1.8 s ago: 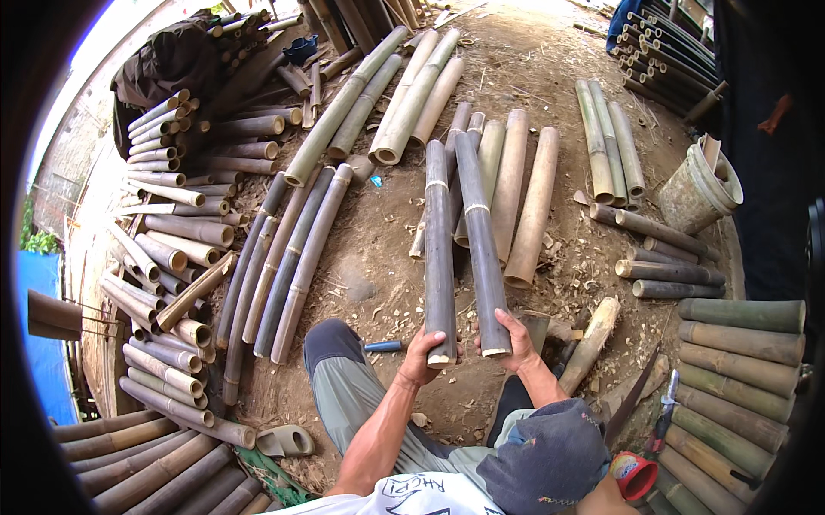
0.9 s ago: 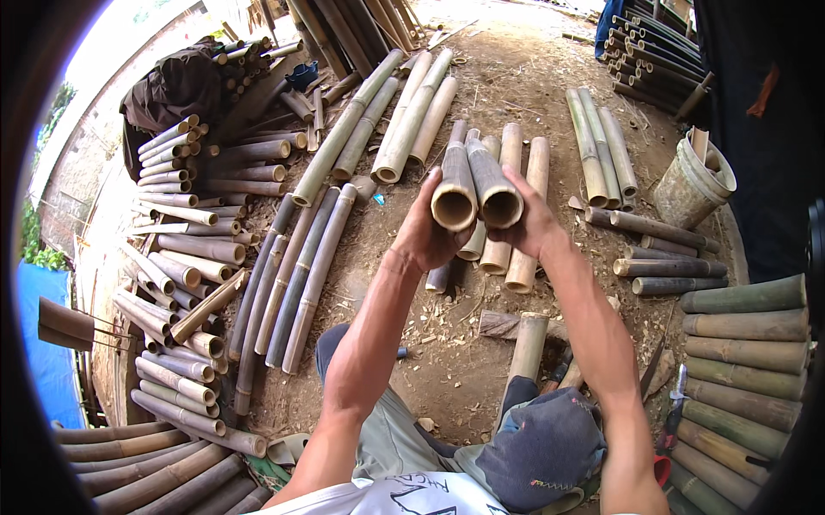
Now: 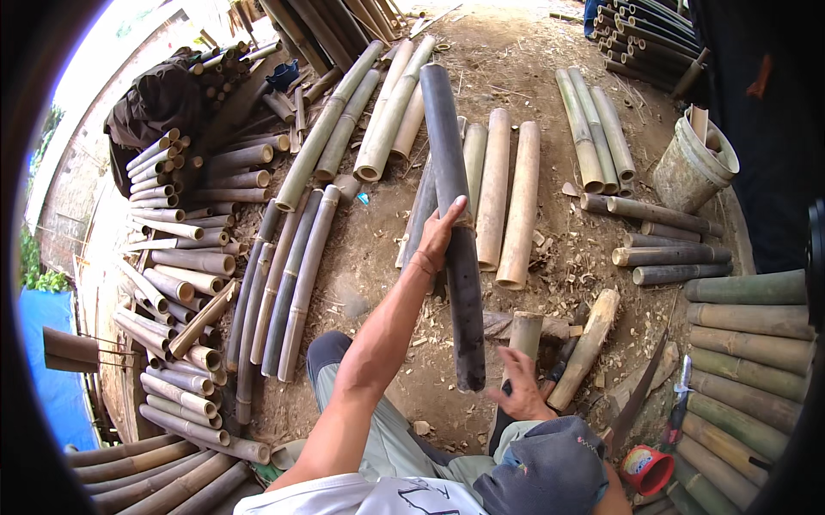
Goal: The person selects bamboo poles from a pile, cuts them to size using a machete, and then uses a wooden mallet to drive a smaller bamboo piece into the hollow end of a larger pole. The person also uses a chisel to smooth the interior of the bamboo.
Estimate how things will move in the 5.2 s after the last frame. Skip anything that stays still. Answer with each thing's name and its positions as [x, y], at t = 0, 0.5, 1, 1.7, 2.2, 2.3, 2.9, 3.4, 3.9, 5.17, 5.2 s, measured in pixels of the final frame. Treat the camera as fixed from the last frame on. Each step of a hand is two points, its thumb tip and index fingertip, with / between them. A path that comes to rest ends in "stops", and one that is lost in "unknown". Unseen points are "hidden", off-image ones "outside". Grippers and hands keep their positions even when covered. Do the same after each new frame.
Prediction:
dark charcoal bamboo pole: [455, 225] [476, 246] [504, 235] [503, 316] [506, 313] [506, 311] [451, 304] [451, 183] [450, 202] stops
wooden club mallet: [585, 348] [591, 345] [621, 319] [621, 319] [621, 319] [621, 319] [621, 319] [621, 319] [618, 317] [666, 337] [671, 331]
machete with wooden handle: [561, 363] [561, 363] [575, 344] [650, 314] [627, 319] [629, 342] [628, 342] [612, 344] [535, 266] [490, 304] [491, 304]
left hand: [462, 199]/[464, 211] [494, 258]/[492, 250] [526, 263]/[504, 242] [484, 368]/[430, 295] [478, 367]/[443, 292] [481, 367]/[446, 291] [517, 312]/[484, 276] [452, 220]/[428, 201] [521, 292]/[514, 296] [476, 313]/[449, 302] [476, 313]/[448, 303]
right hand: [495, 382]/[517, 344] [551, 398]/[581, 391] [546, 375]/[574, 364] [632, 367]/[633, 357] [628, 374]/[627, 366] [628, 375]/[629, 369] [643, 373]/[647, 365] [590, 403]/[613, 374] [605, 367]/[638, 355] [645, 388]/[650, 361] [650, 384]/[654, 356]

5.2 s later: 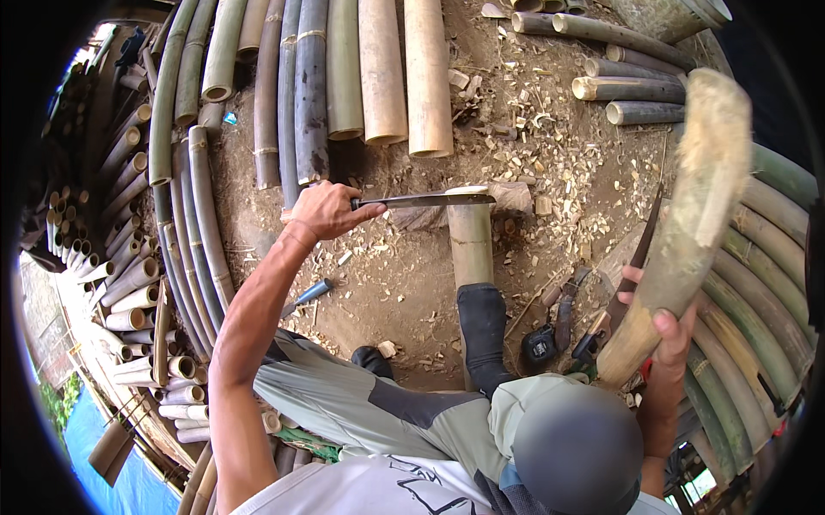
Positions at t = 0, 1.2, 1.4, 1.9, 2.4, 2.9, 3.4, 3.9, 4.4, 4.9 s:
wooden club mallet: [683, 225] [627, 119] [632, 159] [512, 226] [656, 194] [625, 177] [604, 184] [530, 207] [498, 319] [486, 318]
machete with wooden handle: [397, 201] [396, 207] [403, 204] [394, 209] [406, 246] [405, 263] [405, 265] [405, 263] [404, 255] [401, 250]
left hand: [386, 213]/[354, 204] [387, 217]/[362, 212] [395, 217]/[368, 210] [390, 222]/[365, 211] [387, 261]/[368, 247] [374, 276]/[366, 267] [372, 278]/[366, 268] [371, 276]/[367, 267] [370, 264]/[362, 261] [367, 257]/[362, 255]
right hand: [655, 315]/[657, 252] [614, 181]/[637, 115] [582, 231]/[609, 174] [539, 271]/[561, 203] [618, 275]/[641, 222] [598, 279]/[624, 217] [589, 286]/[613, 212] [561, 303]/[584, 219] [545, 286]/[530, 257] [543, 306]/[526, 280]

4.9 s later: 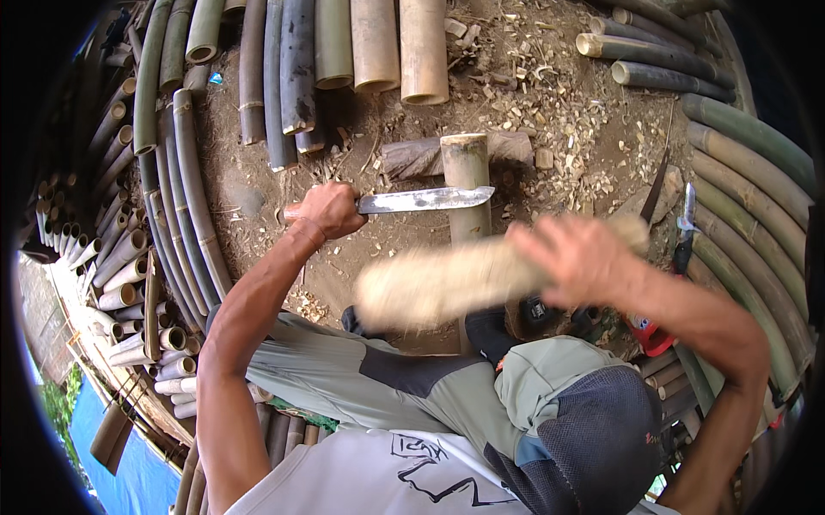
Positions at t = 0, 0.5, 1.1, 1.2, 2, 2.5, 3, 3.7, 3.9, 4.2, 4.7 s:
wooden club mallet: [483, 273] [508, 238] [495, 332] [539, 205] [659, 159] [625, 116] [643, 109] [571, 102] [525, 145] [602, 112] [517, 211]
machete with wooden handle: [393, 202] [396, 199] [399, 192] [394, 190] [386, 142] [386, 148] [392, 146] [387, 155] [386, 157] [397, 223] [389, 192]
left hand: [357, 210]/[351, 208] [357, 209]/[351, 207] [355, 202]/[353, 198] [355, 202]/[353, 198] [369, 153]/[332, 156] [374, 158]/[336, 161] [379, 156]/[345, 158] [375, 160]/[331, 171] [378, 178]/[341, 180] [368, 231]/[357, 208] [361, 203]/[351, 193]
right hand: [546, 263]/[528, 232] [553, 257]/[535, 219] [542, 245]/[527, 216] [574, 240]/[562, 189] [637, 264]/[652, 198] [600, 206]/[633, 127] [559, 167]/[600, 101] [537, 193]/[568, 125] [544, 211]/[569, 142] [591, 187]/[621, 118] [554, 224]/[524, 183]

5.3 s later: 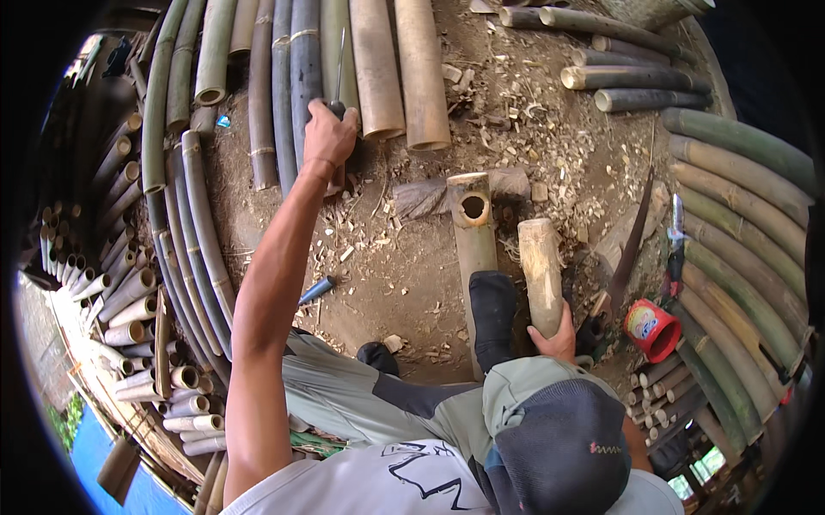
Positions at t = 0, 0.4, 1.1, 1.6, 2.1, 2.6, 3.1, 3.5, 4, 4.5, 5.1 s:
wooden club mallet: [543, 283] [518, 280] [511, 284] stops
machete with wooden handle: [338, 100] [363, 77] stops
short dark-handled carving knife: [568, 296] [568, 296] [568, 296] [568, 296] [568, 296] [586, 288] [655, 369] [636, 248] [542, 193] [497, 235] [490, 202]
small cut-out bamboo chip: [553, 242] [553, 242] [553, 242] [564, 224] hidden hidden hidden hidden hidden hidden hidden
left hand: [356, 105]/[332, 116] [373, 115]/[360, 91] [380, 235]/[373, 223] [404, 288]/[397, 274] [426, 289]/[417, 275] [429, 296]/[420, 282] [419, 293]/[411, 280] [531, 301]/[523, 281] [504, 222]/[530, 218] [500, 243]/[495, 254] [489, 229]/[510, 238]
right hand: [535, 330]/[563, 298] [526, 321]/[512, 312] [544, 284]/[557, 275] [561, 221]/[569, 216] [669, 136]/[684, 124] [565, 304]/[578, 293] [659, 354]/[651, 358] [619, 279]/[621, 247] [537, 240]/[534, 221] [501, 268]/[500, 244] [508, 232]/[518, 227]

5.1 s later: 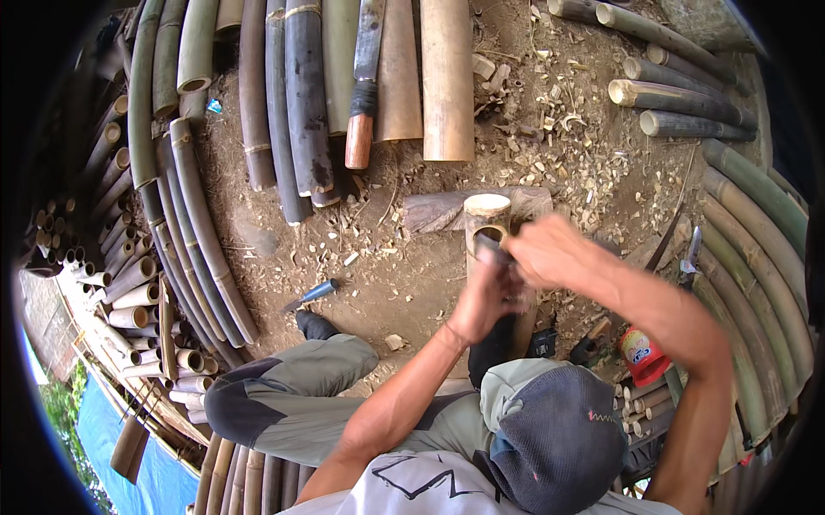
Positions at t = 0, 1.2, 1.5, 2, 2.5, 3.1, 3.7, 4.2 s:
short dark-handled carving knife: [505, 257] [483, 251] [453, 290] [465, 296] [505, 294] [464, 249] [537, 284] [541, 231]
left hand: [499, 268]/[520, 271] [457, 271]/[449, 267] [416, 297]/[424, 280] [432, 319]/[432, 303] [495, 342]/[485, 313] [429, 258]/[422, 254] [520, 309]/[493, 298] [499, 241]/[512, 245]
right hand: [519, 270]/[530, 263] [493, 240]/[474, 241] [480, 271]/[454, 275] [476, 276]/[462, 282] [500, 276]/[491, 288] [484, 241]/[467, 239] [521, 301]/[517, 274] [525, 261]/[522, 254]

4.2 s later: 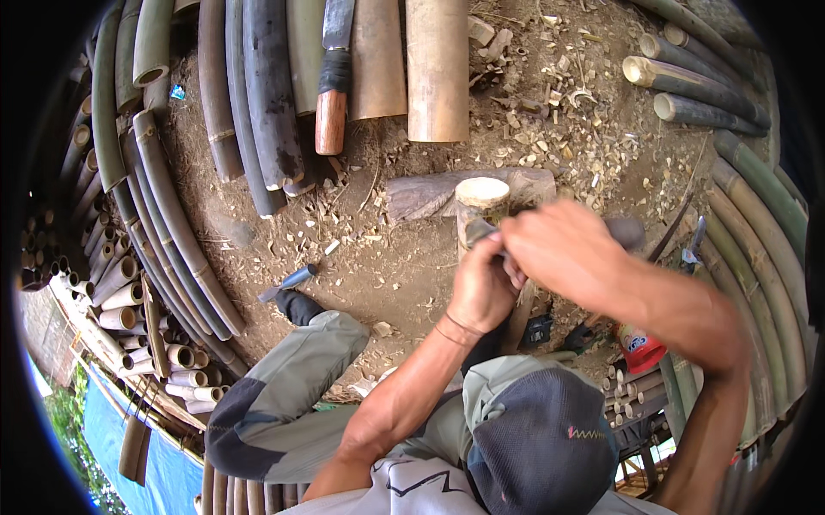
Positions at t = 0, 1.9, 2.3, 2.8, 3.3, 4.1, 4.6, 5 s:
short dark-handled carving knife: [548, 233] [544, 223] [524, 263] [421, 266] [468, 249] [493, 285] [454, 294] [430, 283]
left hand: [495, 232]/[510, 237] [488, 229]/[511, 228] [521, 328]/[509, 281] [393, 288]/[386, 271] [443, 255]/[429, 253] [478, 325]/[466, 304] [414, 324]/[416, 301] [388, 288]/[394, 277]
right hand: [525, 255]/[521, 247] [521, 251]/[527, 238] [514, 270]/[522, 262] [443, 239]/[424, 251] [491, 241]/[466, 242] [488, 260]/[478, 271] [467, 282]/[453, 283] [463, 275]/[436, 267]

